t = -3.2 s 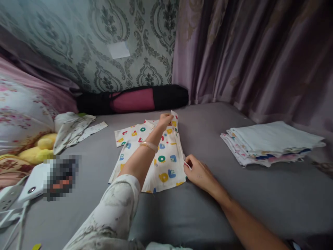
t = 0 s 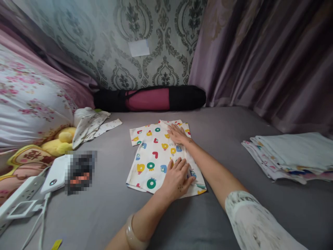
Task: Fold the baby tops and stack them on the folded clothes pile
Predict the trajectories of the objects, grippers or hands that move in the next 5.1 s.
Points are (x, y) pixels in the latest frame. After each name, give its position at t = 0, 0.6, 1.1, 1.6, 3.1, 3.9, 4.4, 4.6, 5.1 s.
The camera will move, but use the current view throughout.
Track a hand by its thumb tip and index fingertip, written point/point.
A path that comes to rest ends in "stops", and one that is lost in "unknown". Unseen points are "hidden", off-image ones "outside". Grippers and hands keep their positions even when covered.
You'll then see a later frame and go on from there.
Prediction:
left hand: (194, 177)/(191, 165) (196, 180)/(192, 168) (186, 170)/(186, 165) (173, 159)/(175, 157) (154, 150)/(157, 150) (138, 153)/(137, 155) (137, 152)/(137, 156) stops
right hand: (168, 131)/(169, 126) (172, 127)/(175, 122) (176, 127)/(179, 122) (175, 134)/(176, 129) (178, 167)/(179, 158) (162, 134)/(165, 128) (140, 133)/(140, 134) (128, 138)/(132, 135) (139, 133)/(138, 132)

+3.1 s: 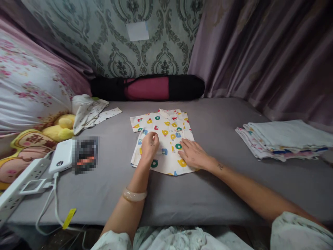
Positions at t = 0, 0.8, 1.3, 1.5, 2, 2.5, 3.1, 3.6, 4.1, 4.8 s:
white baby top with colorful letters: (165, 139) (167, 139) (165, 140) (166, 140) (166, 139) (169, 139) (173, 139) stops
left hand: (156, 135)/(158, 135) (140, 138)/(139, 140) (139, 137)/(139, 141) (139, 138)/(139, 141) (140, 138)/(140, 142) (151, 140)/(149, 140) (160, 138)/(157, 143) (161, 146)/(161, 136) (165, 155)/(162, 139) (155, 136)/(156, 134)
right hand: (179, 149)/(179, 143) (162, 122)/(165, 116) (141, 120)/(141, 121) (130, 125)/(133, 123) (140, 120)/(139, 119) (160, 112)/(161, 105) (173, 120)/(176, 111) (157, 119)/(158, 114) (157, 117)/(158, 112) (153, 116)/(156, 111)

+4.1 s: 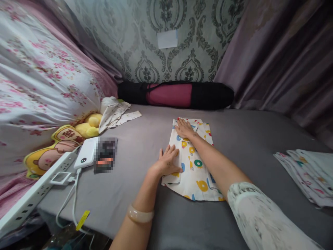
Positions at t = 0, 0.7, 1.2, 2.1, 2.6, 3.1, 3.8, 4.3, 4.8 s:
left hand: (182, 172)/(180, 152) (173, 148)/(174, 145) (178, 151)/(180, 150) (179, 153)/(182, 151) (168, 143)/(170, 142) (160, 141)/(164, 140) (156, 140)/(159, 139) (178, 168)/(179, 158) (190, 190)/(186, 170)
right hand: (175, 126)/(177, 120) (172, 124)/(175, 119) (178, 125)/(182, 119) (188, 123)/(194, 119) (178, 130)/(179, 124) (167, 143)/(171, 134) (158, 175)/(160, 159) (202, 172)/(201, 155) (194, 195)/(190, 174)

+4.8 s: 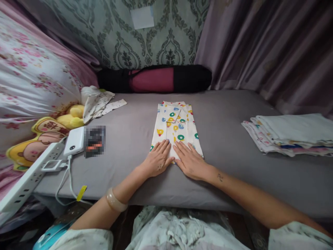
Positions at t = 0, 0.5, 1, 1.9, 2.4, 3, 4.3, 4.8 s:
white baby top with colorful letters: (176, 129) (176, 129) (175, 130) (176, 129) (176, 124) stops
left hand: (173, 156)/(171, 143) (173, 166)/(173, 150) (156, 158)/(160, 155) (154, 143)/(157, 143) (155, 136)/(153, 140) (162, 135)/(163, 127) (172, 141)/(168, 132) (166, 139)/(159, 131)
right hand: (176, 159)/(174, 145) (179, 167)/(173, 153) (198, 161)/(193, 154) (200, 145)/(194, 146) (199, 138)/(201, 144) (187, 138)/(185, 131) (178, 145)/(177, 135) (182, 141)/(187, 130)

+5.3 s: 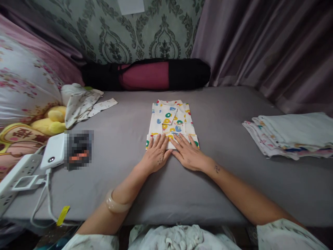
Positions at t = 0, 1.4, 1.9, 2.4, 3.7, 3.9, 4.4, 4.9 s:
left hand: (171, 149)/(168, 136) (169, 150)/(171, 147) (168, 148)/(169, 143) (148, 142)/(157, 135) (154, 119)/(156, 120) (154, 116)/(156, 116) (155, 116)/(154, 117) (154, 114)/(153, 116)
right hand: (174, 152)/(171, 138) (179, 152)/(174, 139) (191, 143)/(181, 135) (198, 140)/(185, 134) (193, 115)/(192, 117) (192, 112)/(192, 114) stops

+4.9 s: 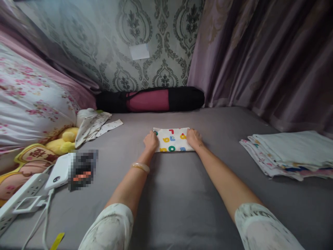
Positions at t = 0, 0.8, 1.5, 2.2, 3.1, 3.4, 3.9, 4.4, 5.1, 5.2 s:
left hand: (155, 133)/(154, 135) (153, 132)/(151, 134) (171, 140)/(167, 134) (171, 137)/(168, 134) (171, 136)/(170, 131) (170, 136)/(170, 130) (167, 135)/(159, 130) (165, 137)/(159, 131) (166, 142)/(160, 136) (163, 142)/(159, 136)
right hand: (188, 130)/(190, 134) (191, 129)/(191, 135) (174, 141)/(172, 132) (173, 137)/(172, 132) (173, 138)/(171, 131) (173, 137)/(171, 131) (175, 134)/(184, 129) (179, 136)/(183, 130) (175, 136)/(177, 130) (170, 135)/(173, 129)

